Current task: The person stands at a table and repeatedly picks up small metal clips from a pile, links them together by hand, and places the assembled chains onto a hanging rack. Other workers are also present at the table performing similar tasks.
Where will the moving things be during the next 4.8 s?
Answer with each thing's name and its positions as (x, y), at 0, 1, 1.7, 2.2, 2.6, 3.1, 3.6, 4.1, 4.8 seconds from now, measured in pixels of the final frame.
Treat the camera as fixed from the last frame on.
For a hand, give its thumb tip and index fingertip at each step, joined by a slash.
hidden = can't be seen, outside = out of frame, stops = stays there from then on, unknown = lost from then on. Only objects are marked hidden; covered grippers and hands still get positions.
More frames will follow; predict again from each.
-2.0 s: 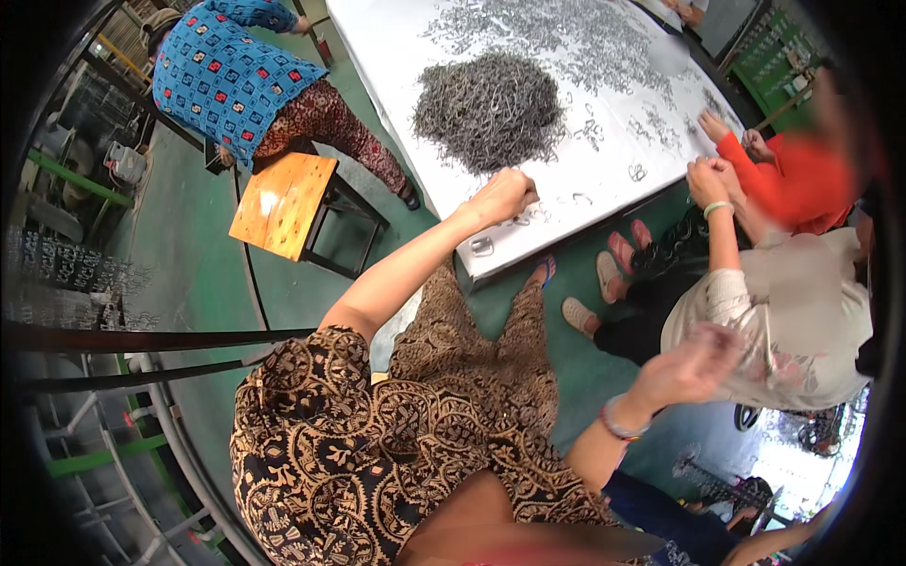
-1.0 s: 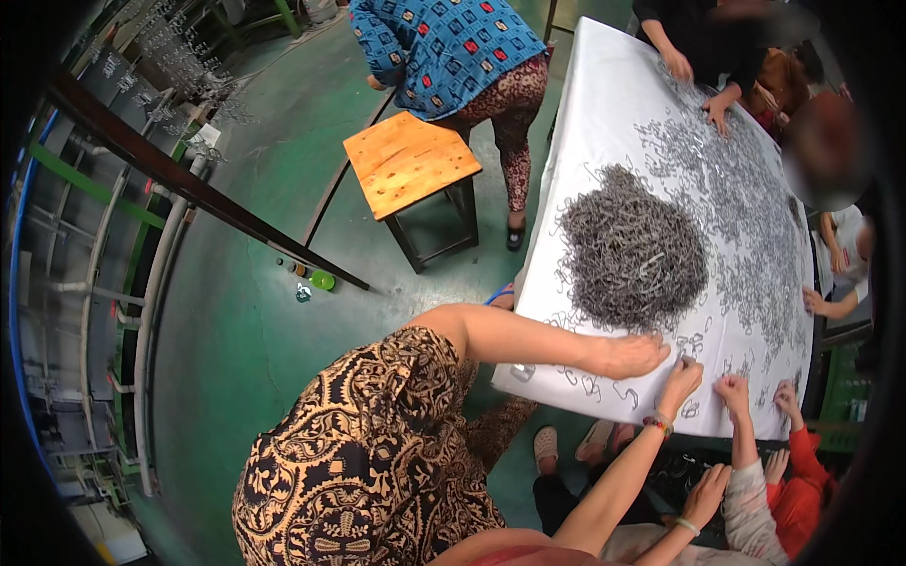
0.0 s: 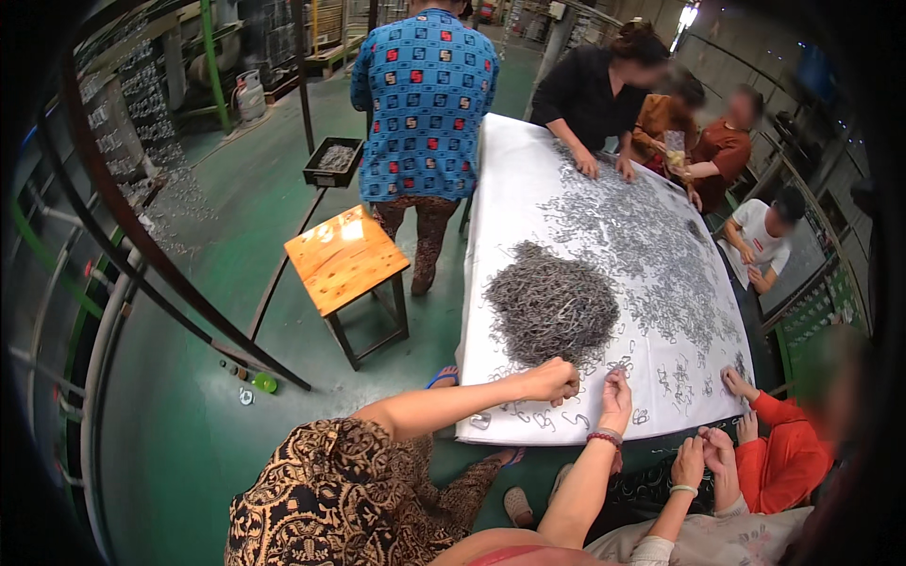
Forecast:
chain of linked metal hooks: hidden (565, 388) (563, 409) (557, 408) (563, 403) (583, 413) (610, 442) (615, 462) (608, 482)
small metal hook: hidden hidden hidden (600, 375) (593, 373) (584, 424) hidden hidden hidden
left hand: (571, 392)/(568, 393) (563, 394)/(560, 390) (555, 408)/(557, 405) (552, 403)/(553, 401) (559, 399)/(559, 396) (573, 417)/(573, 413) (591, 396)/(604, 386) (603, 351)/(610, 347) (542, 387)/(544, 383)
right hand: (621, 371)/(621, 366) (605, 377)/(608, 371) (575, 421)/(590, 402) (596, 377)/(602, 374) (591, 375)/(599, 374) (584, 430)/(587, 426) (610, 447)/(614, 446) (617, 467)/(624, 465) (608, 489)/(616, 487)

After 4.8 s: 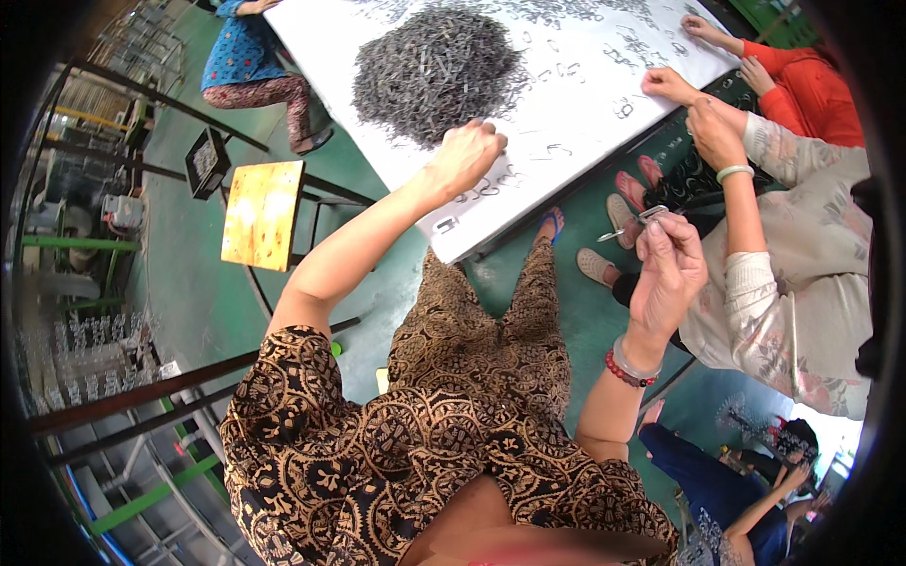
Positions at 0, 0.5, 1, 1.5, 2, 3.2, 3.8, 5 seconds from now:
chain of linked metal hooks: (644, 218) (624, 212) (602, 215) hidden hidden (617, 245) (623, 244) (601, 263)
left hand: (496, 152)/(495, 146) (548, 138)/(542, 134) (603, 195)/(606, 194) (583, 237)/(588, 230) (578, 264)/(581, 253) (580, 226)/(590, 201) (483, 102)/(488, 95) (515, 115)/(521, 108)
right hand: (652, 227)/(660, 220) (628, 221)/(632, 215) (604, 228)/(608, 220) (712, 171)/(650, 112) (594, 82)/(598, 77) (626, 252)/(646, 227) (631, 250)/(652, 224) (610, 260)/(630, 234)

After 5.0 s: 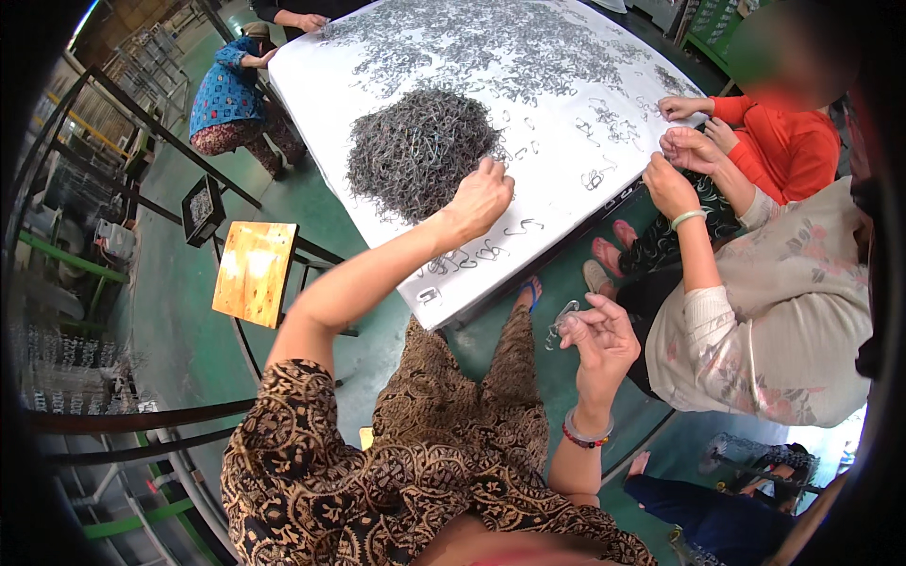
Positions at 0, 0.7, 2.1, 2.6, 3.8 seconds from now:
small metal hook: hidden hidden (517, 165) (556, 203) hidden
left hand: (492, 195)/(497, 189) (490, 200)/(491, 195) (550, 322)/(553, 314) (543, 323)/(545, 312) (468, 220)/(478, 211)
right hand: (570, 318)/(587, 295) (558, 313)/(573, 294) (524, 171)/(517, 163) (558, 217)/(558, 208) (582, 337)/(619, 317)

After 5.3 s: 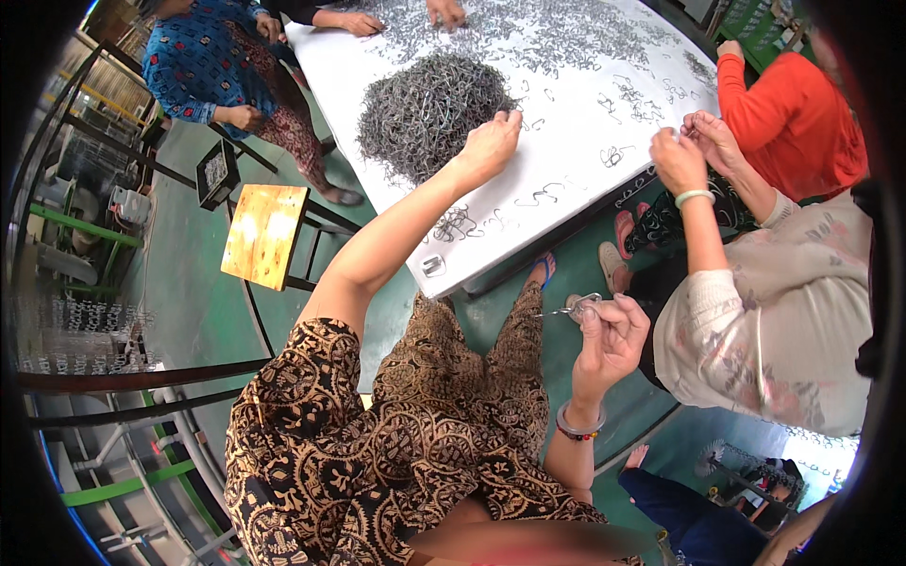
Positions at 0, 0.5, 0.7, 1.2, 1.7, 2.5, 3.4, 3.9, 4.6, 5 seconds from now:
chain of linked metal hooks: (572, 306) (578, 300) (584, 300) (566, 292) (577, 283) hidden (599, 288) (564, 279) (568, 265) (588, 266)
small metal hook: hidden hidden hidden hidden hidden (576, 95) (607, 279) hidden hidden hidden
left hand: (502, 138)/(506, 128) (512, 157)/(516, 154) (516, 158)/(516, 154) (538, 192)/(537, 191) (573, 272)/(577, 267) (562, 315)/(568, 305) (592, 294)/(596, 281) (507, 165)/(506, 163) (572, 249)/(574, 241) (582, 268)/(582, 257)
right hand: (588, 313)/(618, 296) (593, 302)/(620, 286) (595, 304)/(621, 289) (587, 290)/(612, 271) (577, 295)/(598, 274) (581, 97)/(583, 99) (617, 278)/(618, 270) (593, 273)/(594, 263) (588, 263)/(593, 251) (597, 271)/(609, 249)

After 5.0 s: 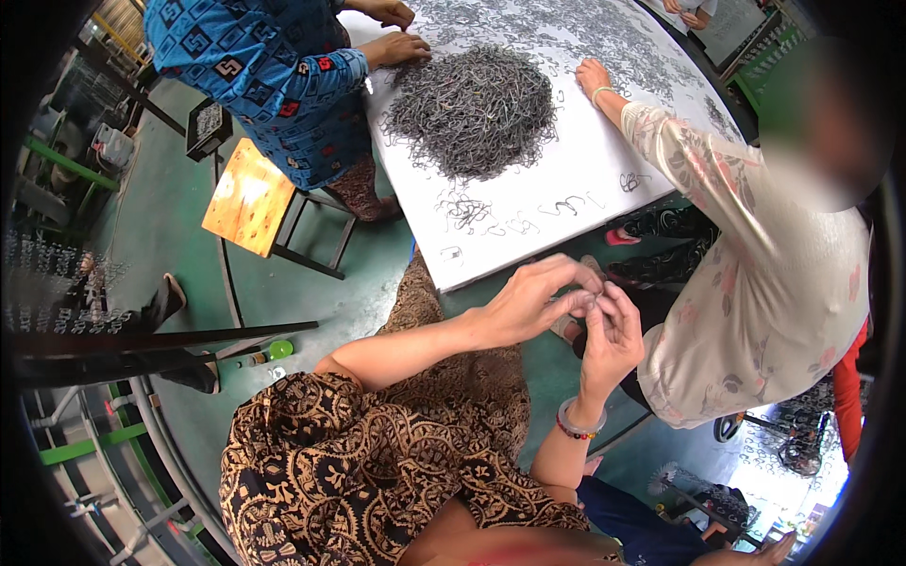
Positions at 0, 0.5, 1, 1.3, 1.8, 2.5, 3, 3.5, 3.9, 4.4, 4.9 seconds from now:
chain of linked metal hooks: (590, 297) hidden hidden hidden (562, 324) (563, 326) (535, 318) (548, 321) (553, 305) (584, 293) (568, 304)
left hand: (586, 299)/(588, 289) (567, 335)/(569, 324) (562, 341)/(567, 333) (557, 340)/(563, 326) (552, 326)/(554, 318) (540, 316)/(556, 283) (504, 180)/(499, 175) (509, 161)/(511, 156) (550, 231)/(547, 233) (580, 282)/(585, 275) (557, 300)/(563, 298)
right hand: (597, 302)/(612, 284) (573, 123)/(568, 109) (580, 123)/(575, 124) (578, 132)/(578, 123) (613, 259)/(623, 248) (576, 332)/(595, 333) (562, 336)/(579, 335) (569, 326)/(586, 322) (571, 311)/(587, 303) (583, 303)/(601, 290) (589, 186)/(588, 178)

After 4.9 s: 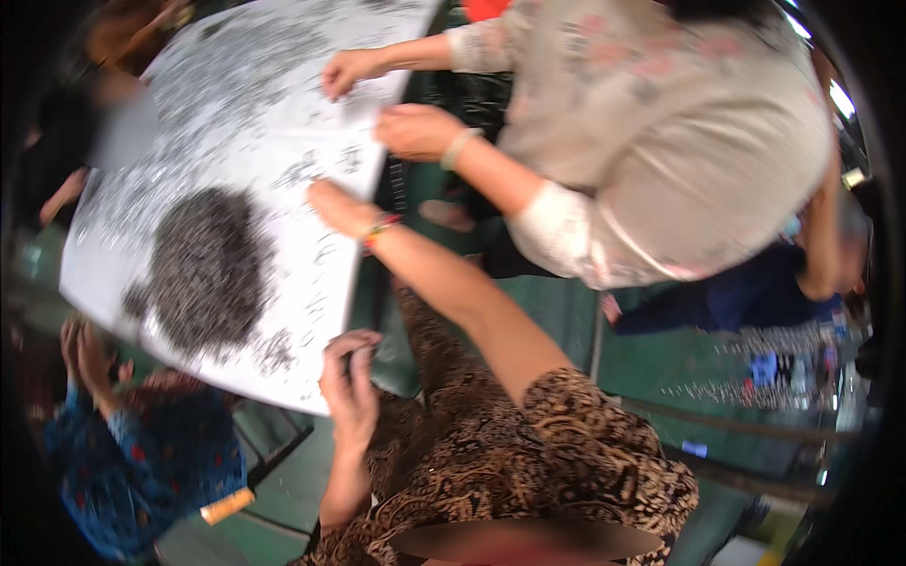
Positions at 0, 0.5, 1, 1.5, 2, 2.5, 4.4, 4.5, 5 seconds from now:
chain of linked metal hooks: (376, 333) (379, 353) (375, 341) (368, 363) (340, 341) (338, 313) (372, 296) (378, 313) (356, 314)
small metal hook: hidden (311, 269) (372, 335) hidden hidden hidden hidden hidden hidden
left hand: (362, 345)/(363, 341) (350, 345)/(349, 340) (371, 348)/(367, 337) (271, 300)/(269, 297) (261, 285)/(257, 281) (332, 324)/(328, 314) (359, 332)/(352, 321) (358, 331)/(351, 320) (336, 319)/(325, 302)
right hand: (321, 207)/(314, 203) (321, 275)/(323, 262) (380, 342)/(375, 314) (375, 346)/(375, 324) (343, 324)/(341, 303) (349, 315)/(350, 297) (364, 291)/(349, 253) (365, 302)/(351, 265) (363, 312)/(359, 284)

